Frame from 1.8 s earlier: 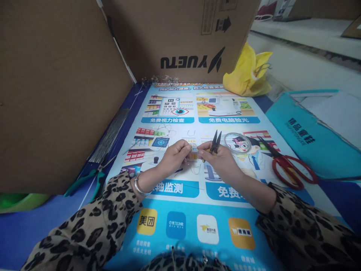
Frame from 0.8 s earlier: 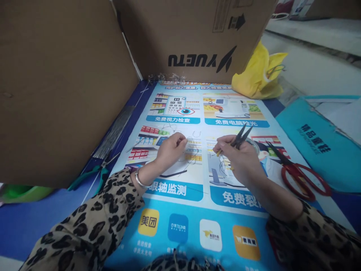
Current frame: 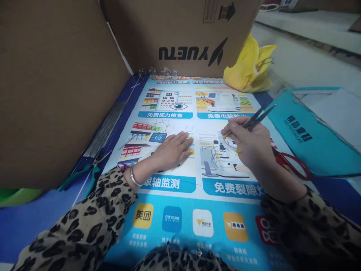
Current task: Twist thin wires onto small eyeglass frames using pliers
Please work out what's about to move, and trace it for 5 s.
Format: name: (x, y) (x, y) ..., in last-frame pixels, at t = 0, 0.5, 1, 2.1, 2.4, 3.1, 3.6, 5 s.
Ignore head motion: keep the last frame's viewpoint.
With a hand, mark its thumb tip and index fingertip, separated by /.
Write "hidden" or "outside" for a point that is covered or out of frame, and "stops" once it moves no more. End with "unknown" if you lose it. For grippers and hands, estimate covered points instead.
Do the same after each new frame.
yellow-handled pliers: (248, 128) (199, 177) (190, 195) (190, 194) (190, 193) (192, 190) (192, 180) (195, 179)
small bent wire frame: (192, 149) (185, 149) (185, 146) stops
left hand: (190, 153)/(193, 140) (180, 141)/(182, 142) (171, 165)/(173, 167) (168, 167)/(171, 169) (167, 166)/(170, 168) (171, 165)/(172, 166) (177, 168)/(179, 167) (156, 158)/(159, 162)
right hand: (231, 123)/(232, 122) (197, 167)/(192, 169) (187, 185)/(188, 186) (186, 184)/(189, 185) (187, 184)/(189, 184) (189, 179)/(188, 180) (196, 170)/(189, 170) (195, 169)/(190, 172)

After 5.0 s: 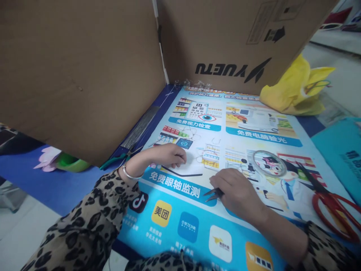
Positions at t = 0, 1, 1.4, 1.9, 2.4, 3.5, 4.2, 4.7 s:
yellow-handled pliers: (218, 193) (211, 197) stops
left hand: (181, 162)/(183, 166) (190, 172)/(190, 177) (200, 183)/(203, 187) (194, 172)/(193, 176) (162, 139)/(163, 138) (156, 140)/(156, 140) (141, 134)/(141, 133) (159, 133)/(160, 135)
right hand: (219, 183)/(212, 184) (211, 190)/(208, 183) (218, 185)/(206, 181) (216, 186)/(208, 183) (214, 187)/(208, 184) (215, 187)/(208, 184) (214, 187)/(208, 184) (218, 181)/(212, 179)

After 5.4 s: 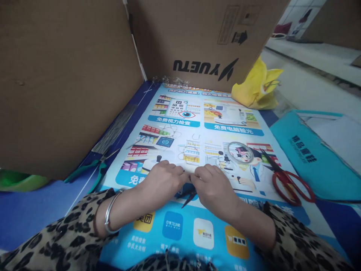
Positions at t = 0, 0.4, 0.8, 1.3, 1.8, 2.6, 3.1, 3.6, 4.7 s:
left hand: (181, 179)/(182, 181) (186, 179)/(186, 181) (194, 168)/(193, 167) (193, 165)/(194, 172) (197, 178)/(192, 178) (194, 170)/(191, 173) (191, 175)/(190, 176) (177, 177)/(180, 180) (110, 132)/(109, 132)
right hand: (195, 179)/(194, 181) (198, 177)/(197, 181) (197, 168)/(197, 169) (201, 164)/(201, 168) (197, 168)/(198, 170) (198, 169)/(198, 169) (195, 170)/(194, 173) (191, 182)/(192, 189) (190, 181)/(192, 190)

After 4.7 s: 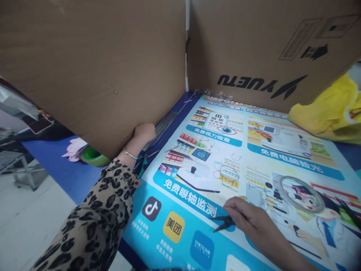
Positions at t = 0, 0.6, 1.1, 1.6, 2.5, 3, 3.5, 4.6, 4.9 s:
few long straight wires: hidden hidden hidden hidden (170, 109) (170, 90) (249, 137) (255, 156) (258, 157)
left hand: (153, 133)/(151, 133) (155, 129)/(155, 130) (156, 136)/(154, 134) (156, 132)/(156, 132) (157, 126)/(155, 127) (172, 122)/(170, 124) (235, 186)/(230, 186) (236, 202)/(236, 202) (238, 206)/(237, 206)
right hand: (226, 206)/(227, 217) (226, 207)/(227, 217) (227, 208)/(226, 218) (227, 208)/(226, 218) (226, 208)/(225, 217) (227, 207)/(228, 216) (235, 198)/(232, 197) (225, 204)/(239, 211) (225, 203)/(234, 211)

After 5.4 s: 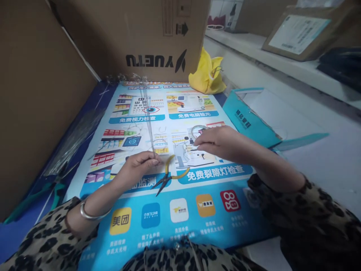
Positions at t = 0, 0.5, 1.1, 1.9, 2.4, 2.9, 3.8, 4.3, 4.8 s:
red-handled scissors: (232, 143) (232, 143) (237, 145) (177, 173) (172, 169) (172, 169) hidden hidden hidden
few long straight wires: (149, 122) (153, 111) (162, 134) (160, 136) (172, 141) (171, 141) (174, 175) stops
left hand: (159, 160)/(160, 164) (157, 156)/(157, 159) (157, 157)/(159, 162) (154, 157)/(158, 164) (160, 162)/(167, 170) (160, 161)/(167, 169) (169, 177)/(172, 183) (169, 178)/(173, 181) (167, 174)/(171, 180)

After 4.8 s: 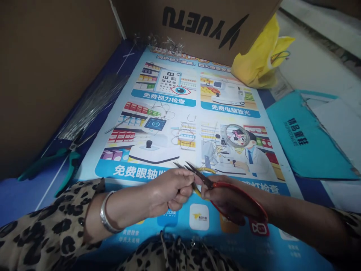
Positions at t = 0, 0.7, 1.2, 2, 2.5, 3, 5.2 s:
red-handled scissors: hidden (256, 187) (252, 186) (247, 183) (248, 185) (252, 206) hidden
few long straight wires: (203, 181) (211, 143) (216, 142) (166, 119) (167, 112) (202, 154) (211, 173)
left hand: (195, 175)/(199, 184) (201, 156)/(195, 162) (207, 155)/(201, 157) (175, 138)/(177, 138) (174, 140)/(173, 142) (196, 162)/(199, 171) (200, 180)/(201, 191)

